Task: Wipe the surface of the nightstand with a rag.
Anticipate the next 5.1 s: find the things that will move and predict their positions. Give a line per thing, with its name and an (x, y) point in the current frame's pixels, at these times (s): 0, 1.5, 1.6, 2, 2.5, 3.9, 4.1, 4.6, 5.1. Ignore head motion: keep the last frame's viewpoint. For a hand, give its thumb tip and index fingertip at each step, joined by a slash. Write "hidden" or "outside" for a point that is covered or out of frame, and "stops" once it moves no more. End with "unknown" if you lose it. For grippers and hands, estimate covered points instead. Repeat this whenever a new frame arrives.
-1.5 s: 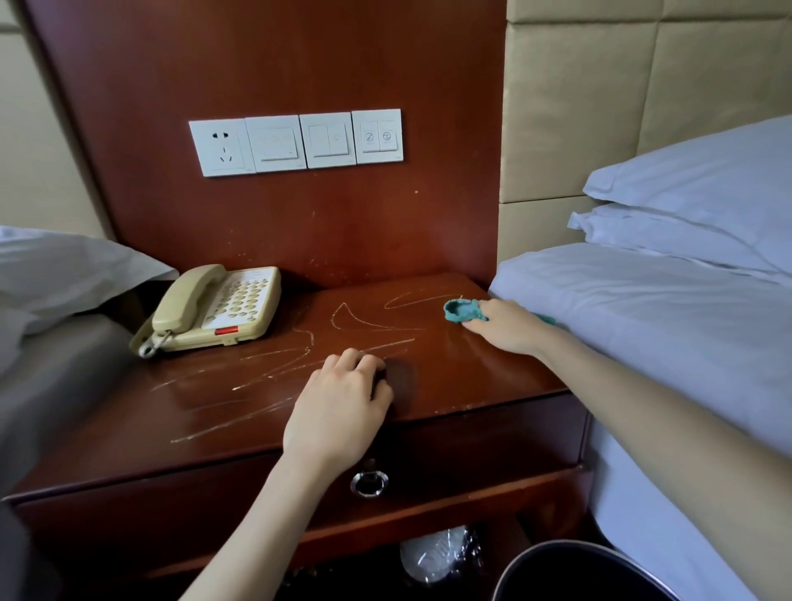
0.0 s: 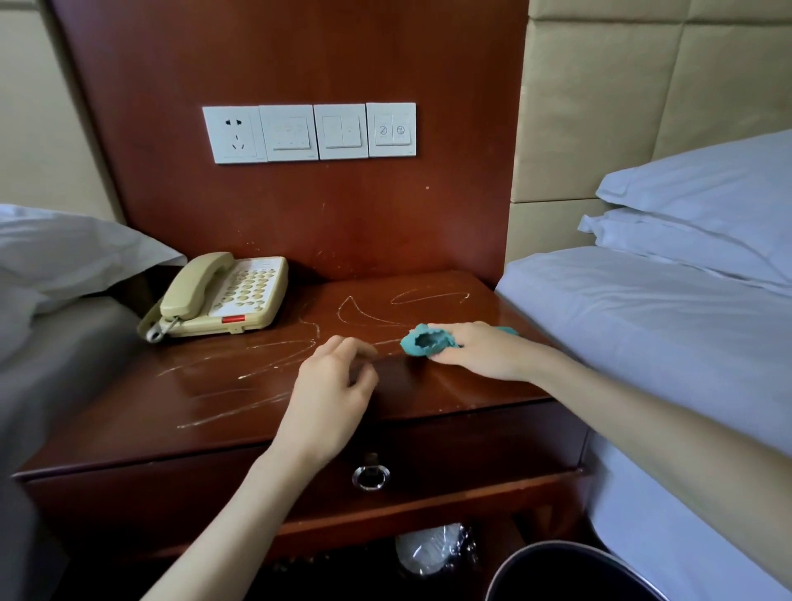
teal cleaning rag: (436, 340) hidden (384, 326) (325, 382) (299, 386) (259, 430) (239, 406) (278, 333) (251, 395)
left hand: (366, 363)/(379, 353) (178, 378)/(175, 373) (180, 376)/(177, 376) (179, 375)/(175, 380) (177, 377)/(176, 377) (164, 378)/(174, 375) (163, 378)/(173, 375) (154, 381)/(174, 373) (150, 378)/(169, 362)

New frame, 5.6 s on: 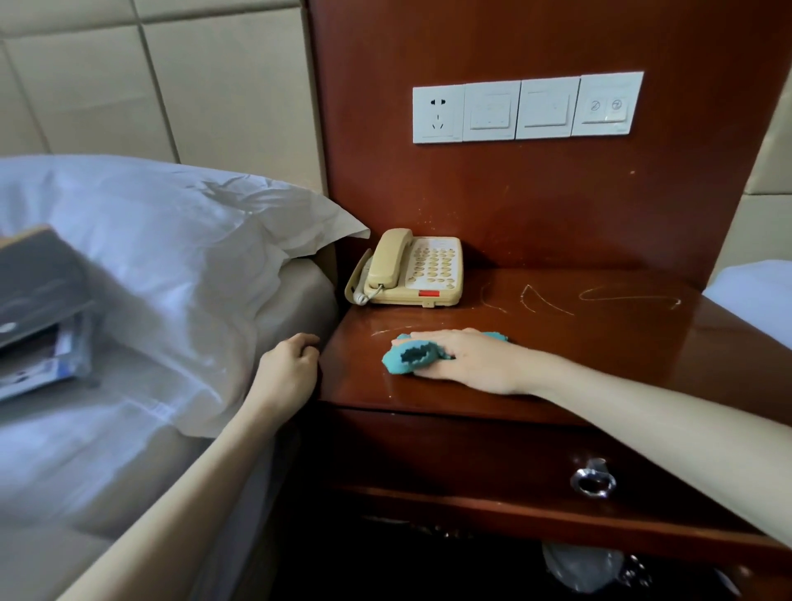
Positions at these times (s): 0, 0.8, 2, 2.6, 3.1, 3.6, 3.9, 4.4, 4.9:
teal cleaning rag: (420, 354) (418, 375) (428, 350) (363, 313) (346, 342) (332, 400) (391, 404) (575, 393) outside
left hand: (305, 346)/(318, 335) (312, 346)/(332, 352) (317, 344)/(335, 359) (316, 343)/(331, 360) (293, 355)/(312, 353) (287, 367)/(305, 375) (299, 360)/(316, 362) (411, 334)/(417, 332) (483, 357)/(478, 339)
right hand: (409, 368)/(391, 342) (407, 389)/(379, 360) (414, 362)/(400, 336) (356, 323)/(358, 331) (335, 351)/(325, 335) (326, 409)/(300, 379) (389, 415)/(356, 383) (564, 408)/(532, 369) outside/(784, 373)

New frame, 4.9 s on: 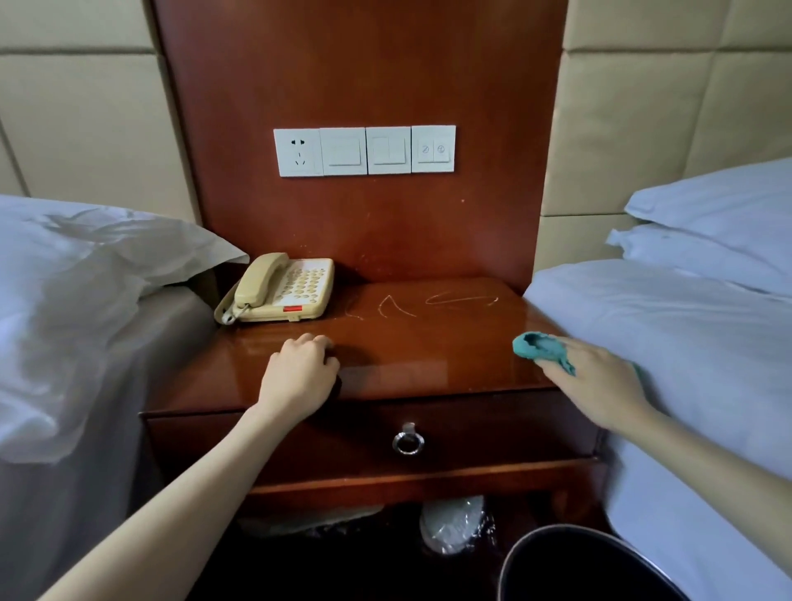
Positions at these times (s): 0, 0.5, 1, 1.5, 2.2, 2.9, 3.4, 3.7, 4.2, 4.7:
teal cleaning rag: (546, 349) (482, 367) (408, 378) (470, 364) (485, 309) (478, 278) (469, 282) (463, 304) (442, 303) (441, 279)
left hand: (329, 356)/(329, 342) (331, 356)/(333, 343) (329, 357)/(334, 344) (330, 357)/(333, 344) (389, 344)/(393, 328) (430, 341)/(435, 327) stops
right hand: (542, 361)/(537, 341) (473, 375)/(472, 364) (393, 394)/(395, 378) (459, 373)/(460, 372) (480, 313)/(492, 328) (473, 282)/(482, 279) (466, 288)/(470, 288) (457, 311)/(457, 305) (437, 309)/(437, 303) (442, 283)/(446, 284)

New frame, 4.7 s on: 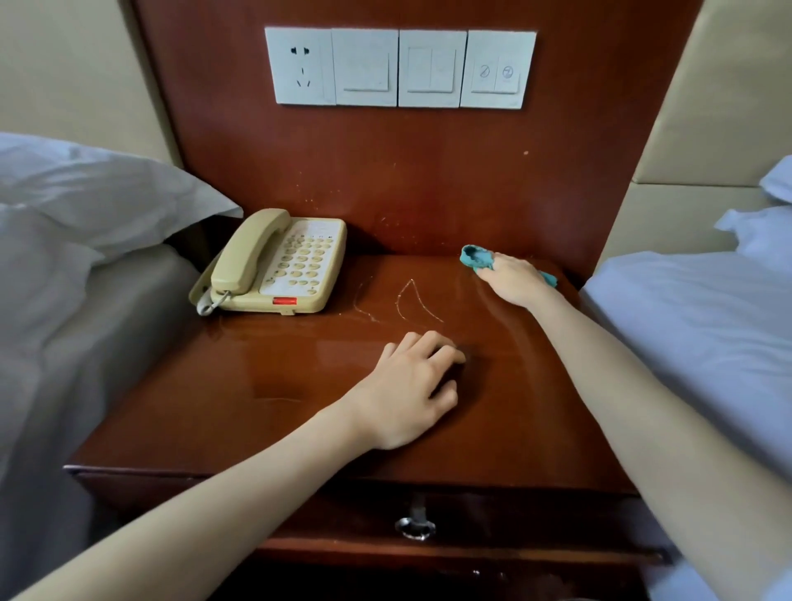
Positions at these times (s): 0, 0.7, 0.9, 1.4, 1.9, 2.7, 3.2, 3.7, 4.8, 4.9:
teal cleaning rag: (480, 259) (464, 302) (452, 322) (409, 318) (422, 259) (389, 320) (375, 304) (362, 290) (494, 266) (506, 268)
left hand: (458, 380)/(467, 356) (442, 370)/(446, 367) (427, 380)/(428, 369) (316, 363)/(331, 341) (309, 357)/(330, 339) (298, 358)/(312, 337) (287, 364)/(305, 340) (276, 360)/(292, 343) stops
right hand: (481, 266)/(485, 264) (462, 312)/(465, 288) (448, 332)/(445, 302) (404, 329)/(395, 300) (420, 267)/(425, 257) (382, 333)/(381, 311) unknown

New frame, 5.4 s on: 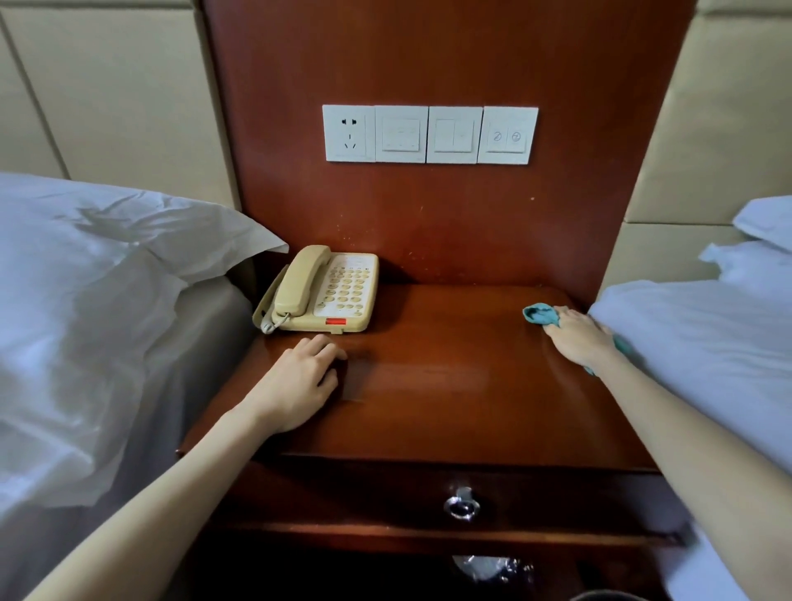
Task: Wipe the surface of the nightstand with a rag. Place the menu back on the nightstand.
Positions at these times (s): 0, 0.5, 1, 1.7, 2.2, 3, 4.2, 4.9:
teal cleaning rag: (546, 316) (553, 345) (481, 392) (414, 447) (605, 433) (706, 506) outside outside
left hand: (333, 370)/(345, 356) (333, 371)/(344, 354) (333, 372)/(346, 355) (333, 374)/(344, 356) (331, 371)/(345, 355) (510, 449)/(512, 421) (503, 464)/(510, 414) (402, 384)/(412, 388)
right hand: (551, 321)/(558, 303) (558, 349)/(565, 325) (486, 391)/(486, 357) (427, 451)/(408, 404) (611, 447)/(599, 419) (720, 518)/(691, 517) outside (437, 565)/(419, 562)

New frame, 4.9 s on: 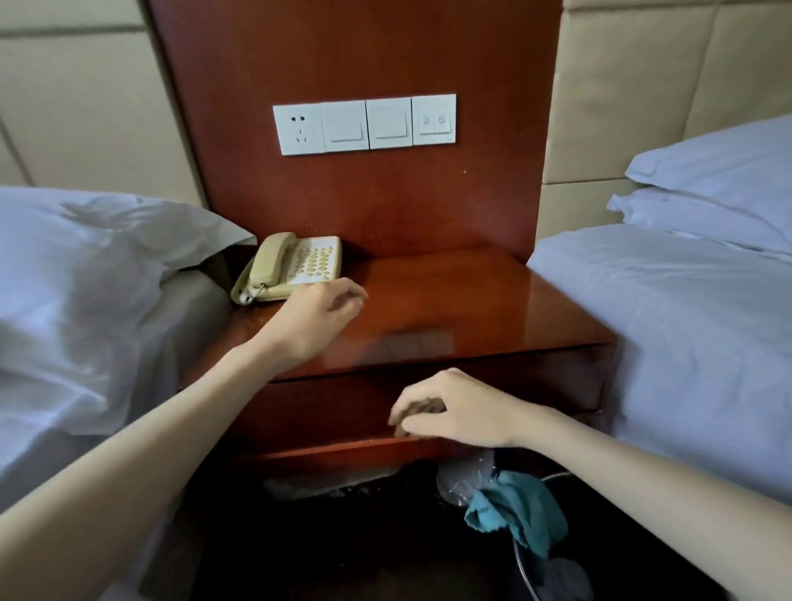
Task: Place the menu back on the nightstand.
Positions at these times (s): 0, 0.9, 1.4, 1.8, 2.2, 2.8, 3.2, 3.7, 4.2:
grey menu with orange border: hidden outside outside outside outside (25, 141) (229, 172) (383, 213) (452, 220)
left hand: (361, 298)/(370, 302) outside outside outside outside (9, 79)/(86, 132) (207, 173)/(219, 170) (326, 183)/(341, 178) (404, 198)/(412, 195)
right hand: (403, 422)/(390, 427) (95, 250)/(88, 260) outside outside outside (147, 191)/(114, 172) (278, 243)/(262, 214) (426, 225)/(445, 185) (501, 247)/(495, 238)

